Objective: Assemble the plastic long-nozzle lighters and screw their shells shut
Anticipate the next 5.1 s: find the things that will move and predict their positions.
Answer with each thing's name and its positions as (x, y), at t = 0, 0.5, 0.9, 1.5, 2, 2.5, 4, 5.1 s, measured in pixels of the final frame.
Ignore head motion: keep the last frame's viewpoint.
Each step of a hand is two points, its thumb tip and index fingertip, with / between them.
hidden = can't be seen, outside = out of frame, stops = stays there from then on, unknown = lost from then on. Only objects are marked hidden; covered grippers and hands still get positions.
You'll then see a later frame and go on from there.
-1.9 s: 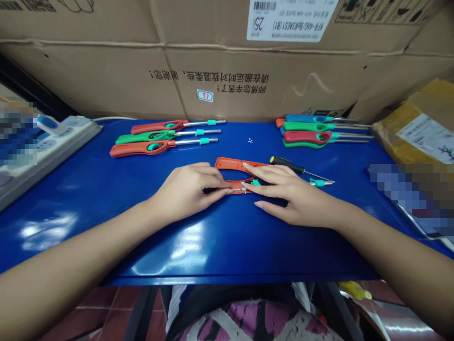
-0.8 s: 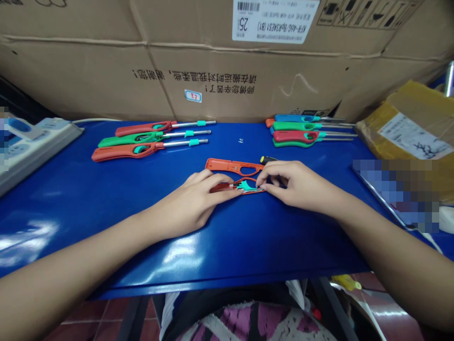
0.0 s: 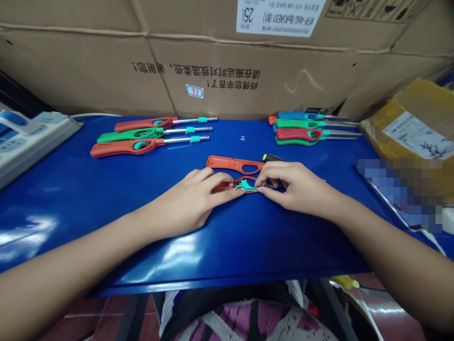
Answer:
orange plastic shell half: (234, 164) (235, 164) (241, 162) (236, 183) (235, 187) (234, 187) (234, 188) hidden
left hand: (215, 199)/(246, 191) (221, 197)/(241, 187) (219, 183)/(235, 164) (217, 191)/(225, 178) (217, 197)/(221, 186) (216, 196)/(220, 187) (216, 199)/(218, 188) (219, 190)/(216, 189)
right hand: (263, 188)/(257, 189) (263, 175)/(253, 173) (264, 164)/(265, 166) (253, 192)/(245, 169) (250, 198)/(242, 179) (249, 196)/(241, 179) (250, 196)/(239, 177) (259, 184)/(257, 183)

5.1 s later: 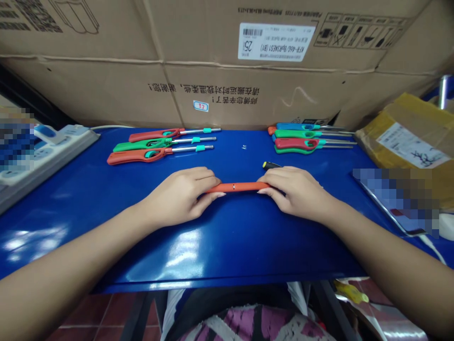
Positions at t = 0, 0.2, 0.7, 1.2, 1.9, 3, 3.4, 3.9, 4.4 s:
orange long-nozzle lighter: (241, 188) (244, 190) (242, 193) (241, 196) (240, 184) (238, 178) (242, 192) (240, 190) (240, 194)
left hand: (223, 194)/(220, 193) (229, 187)/(226, 197) (236, 203)/(245, 191) (234, 203)/(244, 193) (221, 181)/(233, 178) (220, 181)/(228, 177) (234, 202)/(241, 188) (233, 194)/(228, 206) (231, 201)/(229, 206)
right hand: (260, 190)/(258, 188) (260, 191)/(255, 188) (256, 201)/(245, 188) (255, 204)/(244, 192) (261, 194)/(256, 193) (294, 172)/(288, 175) (259, 194)/(254, 186) (266, 191)/(261, 190) (262, 195)/(259, 196)

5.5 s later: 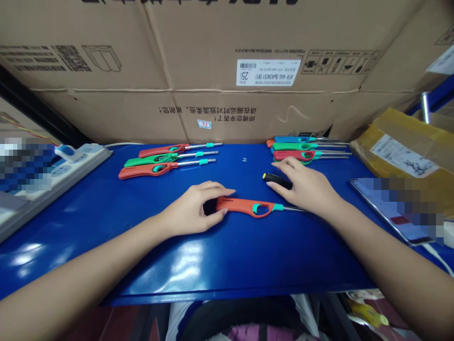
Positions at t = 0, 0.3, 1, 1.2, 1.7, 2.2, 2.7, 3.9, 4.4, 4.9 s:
black and yellow screwdriver: (280, 181) (283, 171) (262, 177) (267, 172) (283, 167) (272, 174) (271, 178) (242, 193) stops
small silver screw: hidden hidden hidden (241, 162) (238, 191) (232, 200) (232, 204) hidden hidden hidden
left hand: (225, 211)/(238, 194) (228, 212)/(234, 200) (232, 216)/(244, 201) (235, 217)/(244, 201) (237, 208)/(239, 193) (234, 203)/(237, 203) (236, 210)/(236, 208) (240, 223)/(244, 203) stops
right hand: (272, 181)/(273, 167) (274, 176)/(277, 166) (262, 183)/(252, 170) (265, 180)/(258, 168) (294, 155)/(288, 161) (285, 162)/(278, 167) (285, 168)/(279, 169) (268, 180)/(263, 180) stops

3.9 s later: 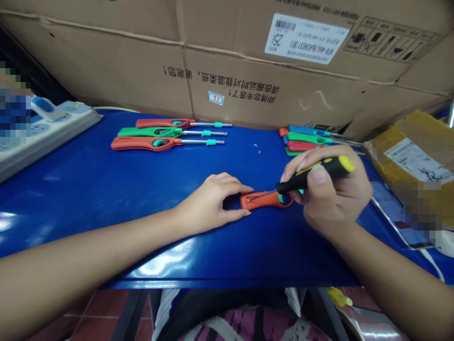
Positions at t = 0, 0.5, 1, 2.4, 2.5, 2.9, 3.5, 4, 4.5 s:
black and yellow screwdriver: (304, 179) (303, 179) (301, 178) (296, 171) (293, 170) (295, 171) (291, 180) (288, 174) (295, 178)
right hand: (310, 169)/(302, 168) (308, 168)/(301, 169) (306, 168)/(300, 169) (310, 167)/(296, 141) (302, 170)/(294, 141) (296, 174)/(295, 145) (298, 183)/(288, 143) (285, 175)/(280, 145) (281, 180)/(282, 153)

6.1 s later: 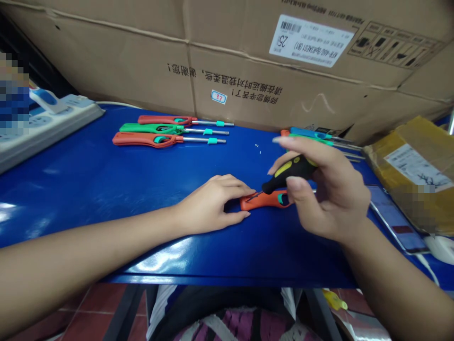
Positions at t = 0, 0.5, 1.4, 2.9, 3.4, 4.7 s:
black and yellow screwdriver: (285, 174) (292, 178) (281, 175) (280, 183) (277, 180) (287, 182)
right hand: (285, 178)/(277, 143) (272, 181)/(281, 151) (282, 183)/(272, 144) (286, 191)/(271, 161) (284, 187)/(267, 166) (277, 192)/(279, 158)

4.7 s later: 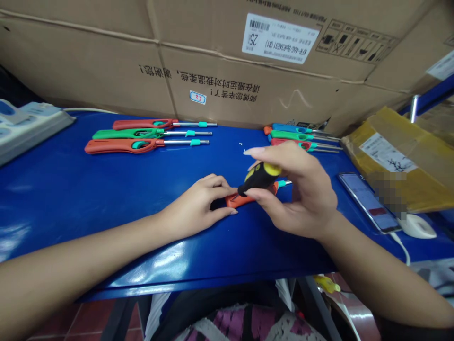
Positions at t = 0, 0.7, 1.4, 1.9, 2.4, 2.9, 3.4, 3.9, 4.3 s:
orange long-nozzle lighter: (255, 194) (254, 194) (250, 191) (293, 166) (306, 158) (307, 157) (312, 159) stops
black and yellow screwdriver: (258, 179) (257, 176) (259, 196) (255, 211) (257, 206) (257, 205) (254, 199) (273, 166) (275, 164)
orange long-nozzle lighter: (131, 146) (131, 146) (131, 146) (131, 146) (131, 146) (131, 146) (131, 146) (135, 144) (144, 152)
left hand: (238, 210)/(240, 198) (236, 211)/(241, 199) (237, 203)/(242, 195) (273, 179)/(273, 168) (287, 164)/(287, 156) (287, 161)/(284, 156) (272, 150)/(271, 141) (172, 145)/(174, 140) (181, 158)/(183, 159)
right hand: (251, 189)/(245, 157) (260, 183)/(246, 163) (250, 201)/(251, 203) (249, 220)/(258, 216) (253, 211)/(258, 209) (252, 212)/(257, 210) (256, 207)/(252, 201) (281, 171)/(269, 166) (285, 170)/(275, 158)

